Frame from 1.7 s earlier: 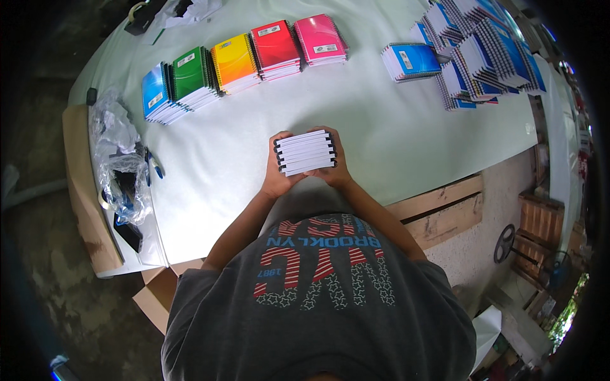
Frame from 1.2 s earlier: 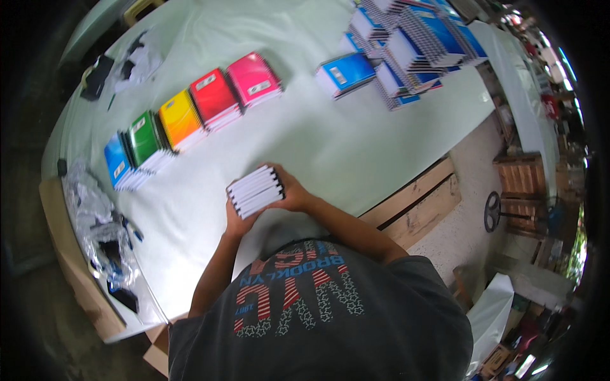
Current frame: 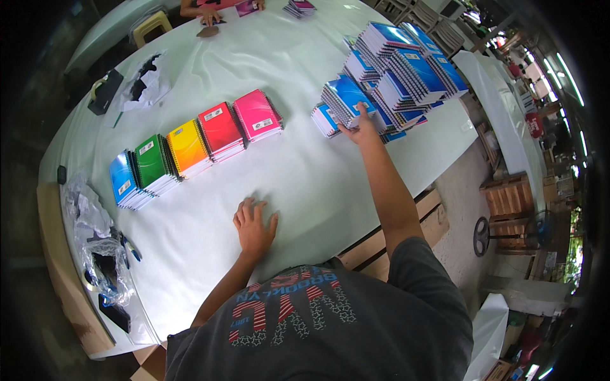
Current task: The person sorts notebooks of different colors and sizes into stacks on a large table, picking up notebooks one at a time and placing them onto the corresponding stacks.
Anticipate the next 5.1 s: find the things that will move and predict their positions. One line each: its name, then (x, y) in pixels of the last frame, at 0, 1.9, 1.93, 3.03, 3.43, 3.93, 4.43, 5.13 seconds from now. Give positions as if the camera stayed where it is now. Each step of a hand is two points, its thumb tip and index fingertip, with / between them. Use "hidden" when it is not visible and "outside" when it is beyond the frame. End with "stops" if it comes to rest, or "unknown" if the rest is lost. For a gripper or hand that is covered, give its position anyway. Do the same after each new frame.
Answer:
stack of spiral notebooks with blue cover: hidden (287, 221) (284, 222) (267, 244) (272, 226) (269, 223) (307, 165) (351, 100)
left hand: (275, 217)/(264, 203) (261, 223)/(243, 197) (269, 224)/(248, 198) (240, 228)/(237, 205) (278, 242)/(254, 211) (271, 243)/(266, 222) (298, 186)/(279, 169) (248, 229)/(240, 219)
right hand: (360, 101)/(353, 108) (299, 208)/(286, 202) (292, 209)/(284, 201) (277, 236)/(262, 220) (274, 247)/(277, 204) (272, 244)/(275, 208) (318, 183)/(312, 173) (358, 99)/(354, 108)

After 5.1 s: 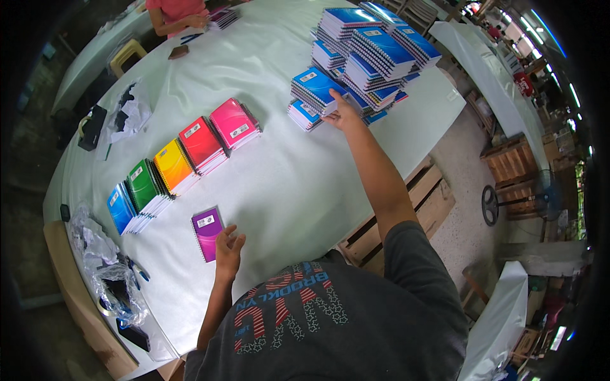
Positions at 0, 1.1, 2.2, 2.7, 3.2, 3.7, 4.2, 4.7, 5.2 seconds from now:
purple spiral notebook: (209, 233) (238, 223) (237, 221) (246, 225) (272, 198) (290, 185) (284, 184) hidden hidden
pink spiral notebook: (234, 122) (234, 122) (234, 122) (234, 122) (228, 120) (284, 178) (270, 200) (252, 217) (247, 191)
red spiral notebook: (201, 142) (201, 142) (201, 142) (201, 142) (201, 142) (201, 142) (198, 139) (271, 212) hidden
yellow spiral notebook: (173, 164) (173, 164) (173, 164) (173, 164) (173, 164) (173, 164) (173, 164) (173, 164) (273, 191)
left hand: (241, 236)/(233, 227) (253, 235)/(235, 224) (253, 237)/(237, 226) (242, 218)/(235, 200) (241, 139)/(237, 126) (247, 181)/(230, 173) (186, 150)/(187, 145) (200, 174)/(192, 156) (202, 199)/(186, 192)
right hand: (328, 88)/(327, 98) (264, 242)/(259, 209) (264, 245)/(259, 212) (262, 224)/(258, 209) (290, 199)/(275, 195) (289, 182)/(279, 175) (280, 193)/(274, 190) (274, 202)/(263, 206) (271, 193)/(264, 185)

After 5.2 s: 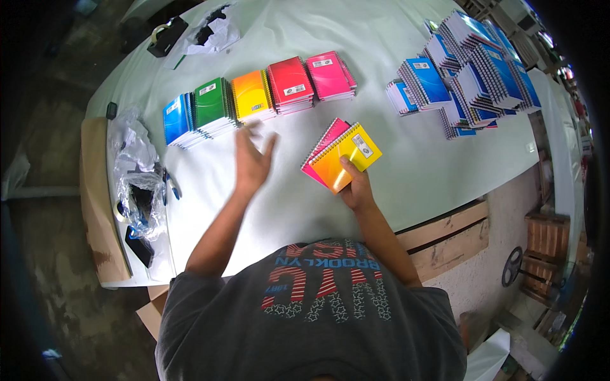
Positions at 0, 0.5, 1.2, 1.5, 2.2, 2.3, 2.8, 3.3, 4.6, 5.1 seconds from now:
pink spiral notebook: (322, 148) (307, 168) hidden hidden hidden hidden hidden hidden hidden hidden
yellow spiral notebook: (346, 157) (329, 166) hidden hidden hidden hidden hidden hidden hidden hidden
green spiral notebook: (211, 102) (206, 100) (286, 152) (324, 179) (340, 166) (342, 170) hidden hidden hidden hidden
red spiral notebook: (290, 81) (290, 81) (290, 81) (290, 81) (307, 80) (338, 127) (332, 154) (326, 181) hidden hidden
blue spiral notebooks: (177, 117) (177, 117) (177, 117) (177, 117) (177, 117) (177, 117) (177, 117) (177, 117) (321, 183) hidden
stack of assorted spiral notebooks: hidden hidden (324, 179) (325, 169) (340, 166) (342, 168) (323, 181) (328, 180) (322, 176) (321, 184)
left hand: (272, 138)/(258, 125) (205, 113)/(201, 104) (311, 192)/(306, 157) (321, 187)/(315, 161) (299, 108)/(309, 95) (315, 155)/(329, 145) (323, 193)/(314, 160) (243, 131)/(231, 120) (302, 191)/(294, 154) (322, 206)/(309, 162)
right hand: (346, 159)/(341, 148) (340, 165)/(328, 158) (320, 193)/(334, 162) (321, 188)/(330, 159) (353, 164)/(343, 153) (358, 163)/(346, 152) (319, 192)/(333, 159) (330, 184)/(327, 168) (331, 191)/(330, 163) (317, 208)/(334, 163)

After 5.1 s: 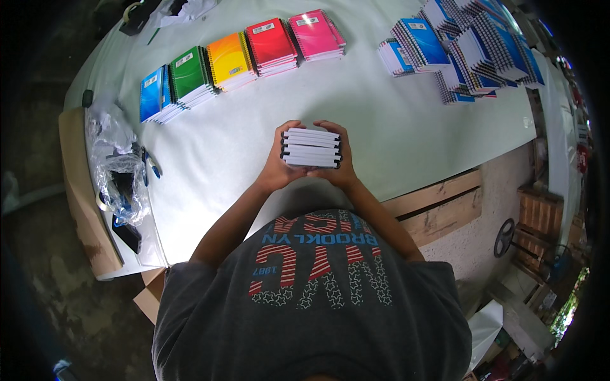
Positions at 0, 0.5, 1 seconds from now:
left hand: (312, 172)/(297, 125) (310, 165)/(302, 135) (310, 166)/(303, 138)

